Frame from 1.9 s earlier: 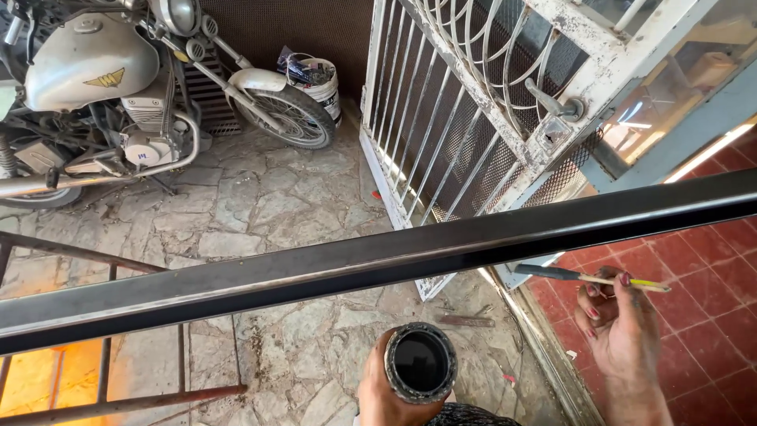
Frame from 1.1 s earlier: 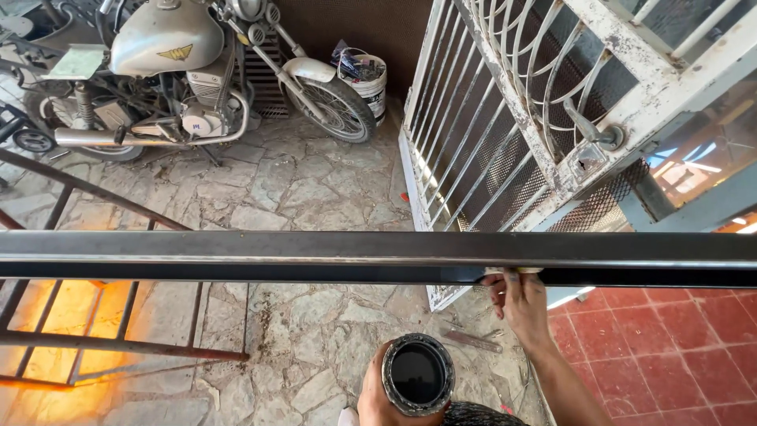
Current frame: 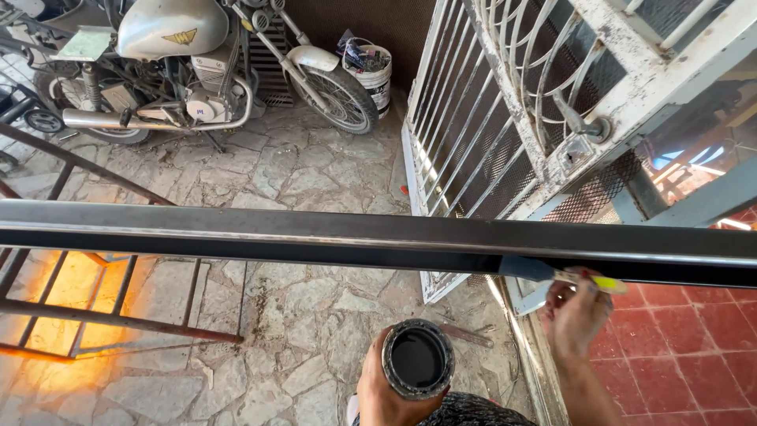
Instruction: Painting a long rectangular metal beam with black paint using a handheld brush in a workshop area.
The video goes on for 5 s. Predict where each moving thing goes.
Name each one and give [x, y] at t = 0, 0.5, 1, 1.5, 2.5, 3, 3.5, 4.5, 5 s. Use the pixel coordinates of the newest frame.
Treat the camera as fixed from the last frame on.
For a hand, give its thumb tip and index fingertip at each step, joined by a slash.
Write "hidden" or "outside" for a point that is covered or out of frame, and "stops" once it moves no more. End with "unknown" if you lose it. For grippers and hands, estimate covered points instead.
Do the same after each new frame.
jar of black paint: [418, 360] [421, 335] [400, 334] [388, 349] [381, 357] [390, 348] [381, 345] [365, 358] [362, 363]
wooden-handled paintbrush: [559, 276] [469, 327] [461, 310] [497, 307] [543, 271] [511, 271] [449, 264] [568, 269] [568, 269]
left hand: [446, 386]/[386, 327] [432, 368]/[392, 299] [408, 369]/[376, 298] [399, 384]/[377, 316] [403, 385]/[367, 323] [408, 376]/[373, 317] [400, 377]/[362, 315] [394, 382]/[354, 327] unknown
right hand: [580, 281]/[566, 277] [486, 316]/[468, 322] [485, 296]/[467, 302] [525, 306]/[505, 309] [572, 266]/[558, 268] [537, 262]/[517, 268] [472, 257]/[449, 264] [602, 259]/[578, 268] [597, 256]/[569, 270]

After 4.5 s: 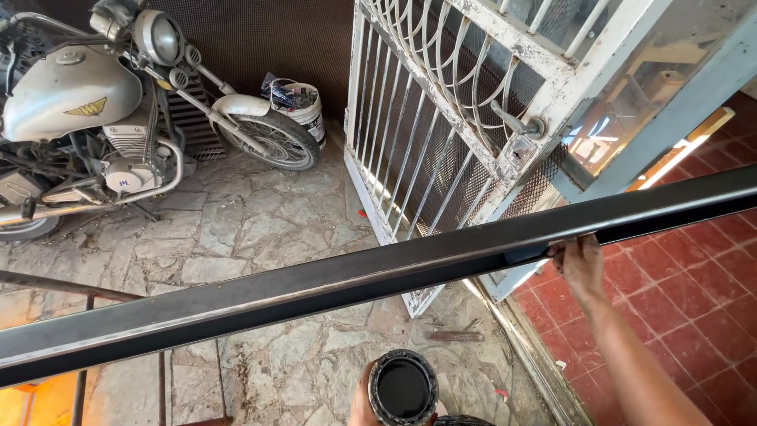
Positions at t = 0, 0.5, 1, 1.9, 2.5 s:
jar of black paint: [402, 388] [401, 394] [400, 400] [503, 336] [507, 336]
wooden-handled paintbrush: [548, 248] [547, 249] [605, 249] [529, 310] [578, 300]
right hand: [572, 233]/[556, 246] [567, 231]/[549, 249] [622, 252]/[616, 249] [535, 306]/[523, 307] [603, 290]/[586, 291]

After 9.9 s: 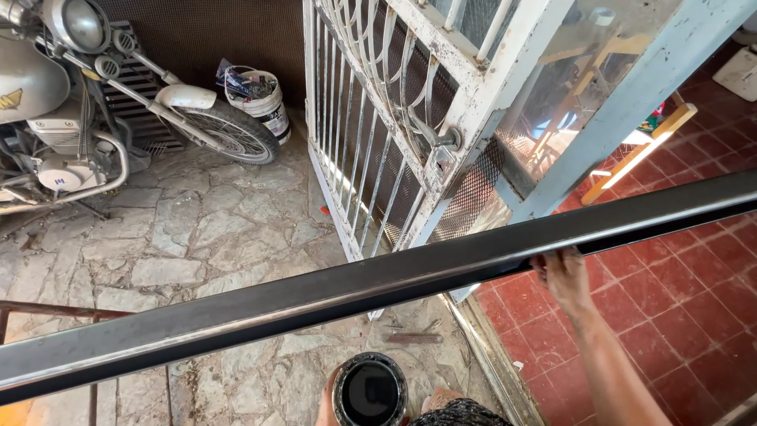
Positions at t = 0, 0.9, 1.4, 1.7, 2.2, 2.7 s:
wooden-handled paintbrush: [532, 262] [347, 330] outside outside outside outside
right hand: [551, 248]/[544, 252] [353, 299]/[345, 314] [305, 401]/[308, 416] [330, 413]/outside outside [373, 405]/[372, 417]

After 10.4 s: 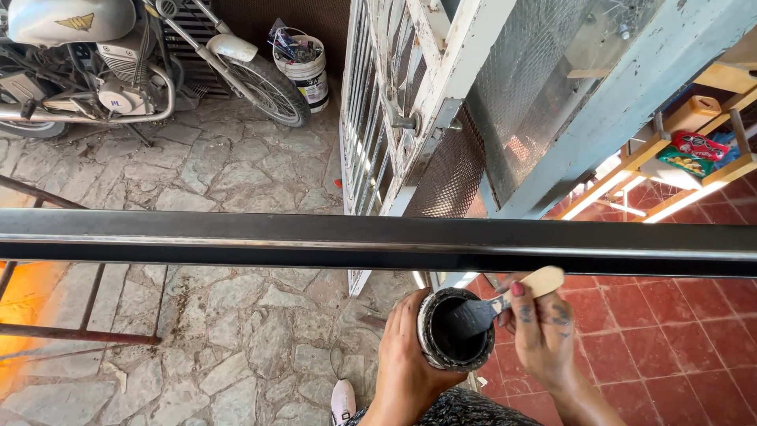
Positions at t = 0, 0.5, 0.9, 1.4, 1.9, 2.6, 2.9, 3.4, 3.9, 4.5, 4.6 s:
jar of black paint: [454, 330] [420, 329] [383, 333] [364, 334] [363, 332] [352, 332] [347, 332] [350, 341] [367, 342] [443, 330] [470, 325]
wooden-handled paintbrush: [502, 303] [513, 301] [510, 265] [515, 266] [495, 267] [463, 267] [461, 267] [452, 265] [497, 260] [624, 301] [596, 311]
left hand: [466, 368]/[424, 291] [438, 358]/[400, 295] [405, 360]/[363, 300] [388, 357]/[348, 301] [384, 356]/[348, 299] [374, 357]/[338, 298] [368, 357]/[337, 298] [372, 364]/[337, 303] [399, 353]/[360, 301] [461, 359]/[429, 291] [485, 356]/[451, 287]
right hand: [517, 290]/[499, 294] [539, 293]/[523, 297] [532, 257]/[516, 264] [539, 256]/[526, 262] [521, 257]/[506, 262] [491, 256]/[472, 264] [487, 256]/[468, 264] [477, 256]/[462, 260] [526, 255]/[502, 264] [665, 290]/[642, 296] [631, 297]/[612, 299]

